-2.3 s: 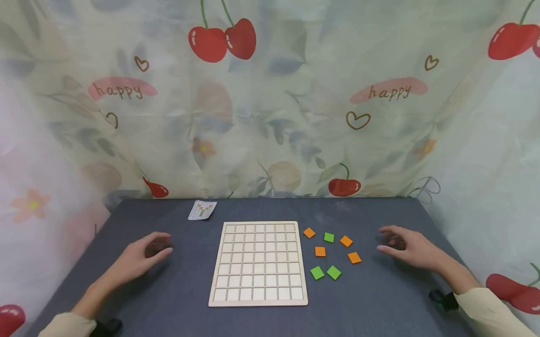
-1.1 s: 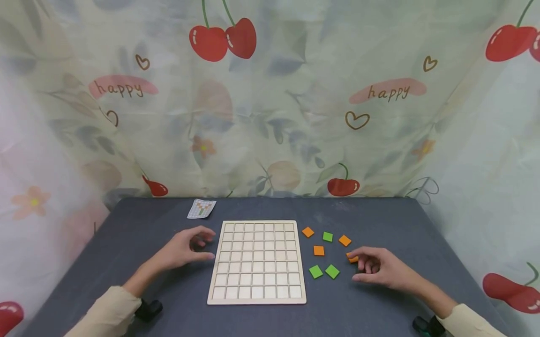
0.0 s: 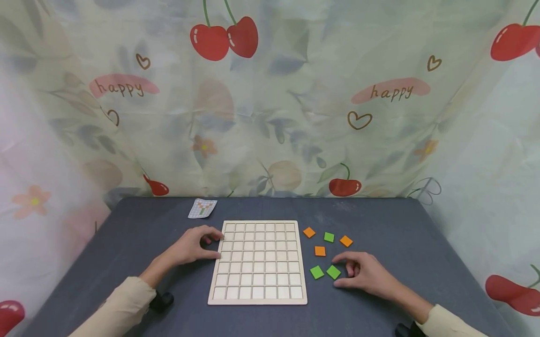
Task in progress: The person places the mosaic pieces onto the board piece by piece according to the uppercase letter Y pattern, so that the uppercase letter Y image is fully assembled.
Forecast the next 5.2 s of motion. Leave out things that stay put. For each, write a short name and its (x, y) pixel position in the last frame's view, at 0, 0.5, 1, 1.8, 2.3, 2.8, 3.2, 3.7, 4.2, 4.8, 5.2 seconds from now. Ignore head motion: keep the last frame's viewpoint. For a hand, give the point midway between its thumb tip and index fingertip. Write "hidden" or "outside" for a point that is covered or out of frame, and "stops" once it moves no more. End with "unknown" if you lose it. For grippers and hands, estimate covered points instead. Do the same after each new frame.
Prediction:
green square mosaic tile: (333, 271) (333, 271) (333, 272) (334, 272) (332, 266) (326, 262) (317, 262) (307, 264) (298, 264) (280, 268) (270, 271)
right hand: (331, 270) (329, 271) (328, 270) (328, 269) (327, 264) (322, 260) (316, 259) (305, 262) (297, 262) (278, 267) (269, 269)

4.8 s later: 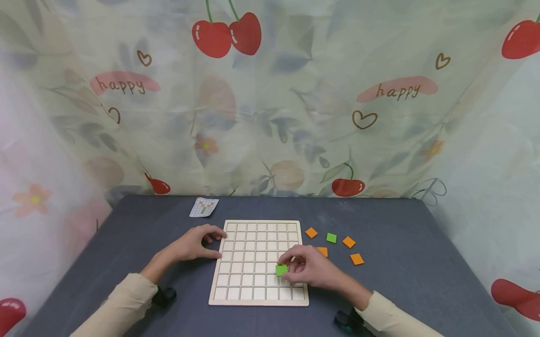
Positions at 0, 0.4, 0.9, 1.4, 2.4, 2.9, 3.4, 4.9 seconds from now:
green square mosaic tile: (282, 270) (272, 272) (264, 277) (262, 278) stops
right hand: (280, 268) (271, 270) (263, 275) (261, 276) (257, 275) (268, 271) (293, 264) (316, 271)

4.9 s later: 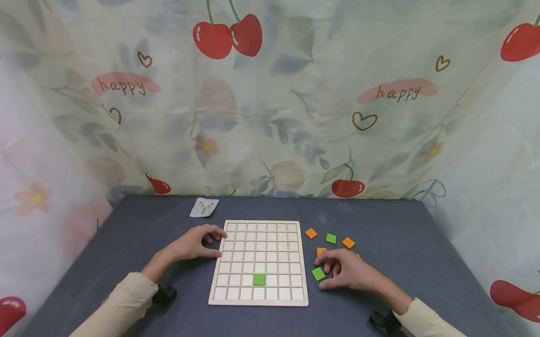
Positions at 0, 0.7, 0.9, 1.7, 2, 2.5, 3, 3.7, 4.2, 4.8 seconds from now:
green square mosaic tile: (318, 273) (319, 274) (318, 274) (318, 269) (316, 269) (306, 267) (293, 266) (281, 264) (273, 266) (267, 265)
right hand: (316, 272) (317, 271) (316, 271) (316, 268) (313, 267) (304, 265) (290, 263) (278, 263) (272, 263) (265, 262)

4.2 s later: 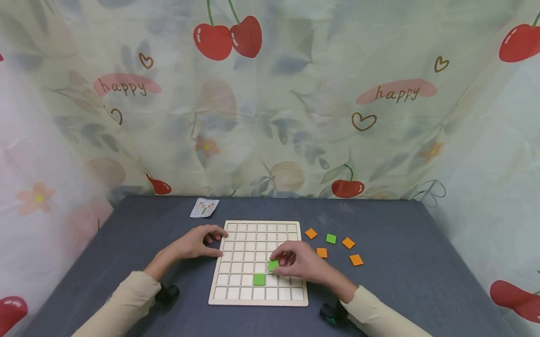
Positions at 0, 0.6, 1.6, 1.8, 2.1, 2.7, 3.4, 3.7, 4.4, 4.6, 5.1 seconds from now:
green square mosaic tile: (273, 266) (267, 265) (261, 267) stops
right hand: (272, 263) (265, 262) (259, 265) (258, 264) (257, 264) (263, 263) (290, 259) (302, 257) (328, 243) (331, 241) (332, 234)

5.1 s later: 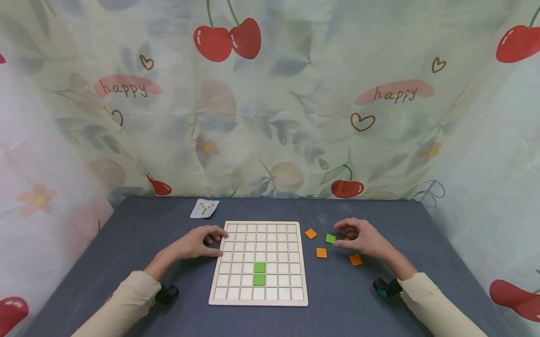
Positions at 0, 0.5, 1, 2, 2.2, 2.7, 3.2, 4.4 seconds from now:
green square mosaic tile: (331, 239) (331, 239) (330, 238) (331, 236) (332, 234) (330, 229) (322, 231) (292, 244)
right hand: (332, 234) (328, 234) (327, 235) (327, 235) (328, 232) (326, 229) (319, 230) (292, 243)

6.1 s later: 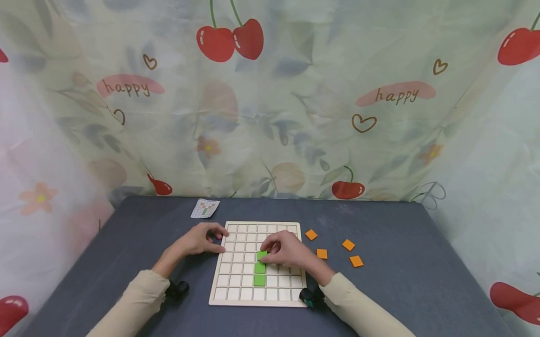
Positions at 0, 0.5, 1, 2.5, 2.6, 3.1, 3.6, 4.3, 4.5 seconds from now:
right hand: (261, 253) (260, 254) (259, 254) (279, 243) (283, 243) (302, 244) (321, 247) stops

